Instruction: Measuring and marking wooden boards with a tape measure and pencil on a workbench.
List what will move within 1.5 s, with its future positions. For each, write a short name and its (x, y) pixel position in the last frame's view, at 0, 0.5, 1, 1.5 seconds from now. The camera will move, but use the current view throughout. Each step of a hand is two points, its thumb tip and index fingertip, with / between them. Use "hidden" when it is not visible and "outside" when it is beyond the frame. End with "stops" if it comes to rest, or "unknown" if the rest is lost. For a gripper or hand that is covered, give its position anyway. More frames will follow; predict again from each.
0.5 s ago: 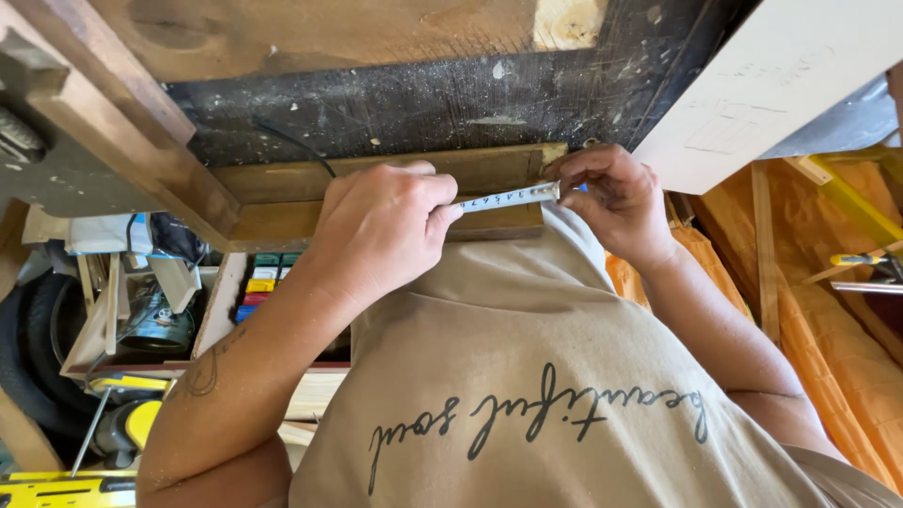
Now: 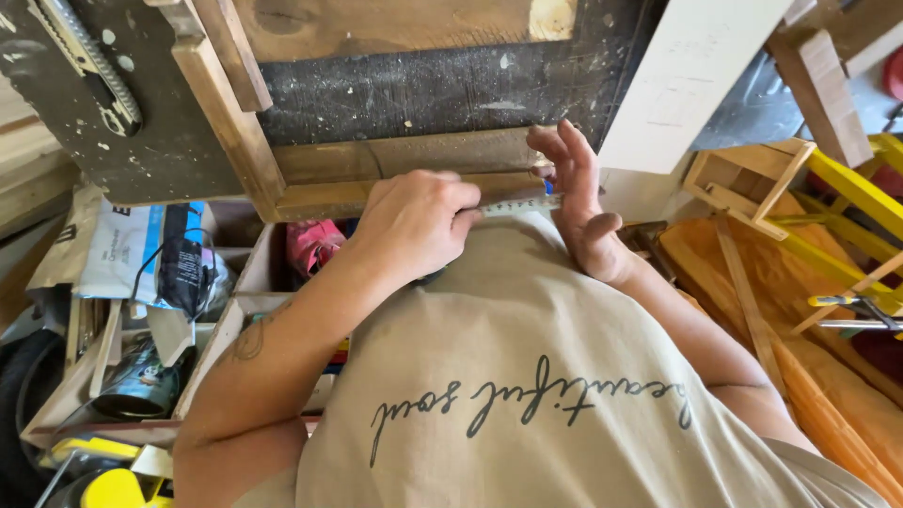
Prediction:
yellow tape measure: (491, 210) (360, 269) (230, 169) (218, 154)
left hand: (471, 212)/(465, 225) (390, 207)/(377, 217) (175, 116)/(179, 137) (177, 80)/(172, 110)
right hand: (612, 231)/(566, 123) (633, 271)/(561, 167) (531, 214)/(541, 202) outside

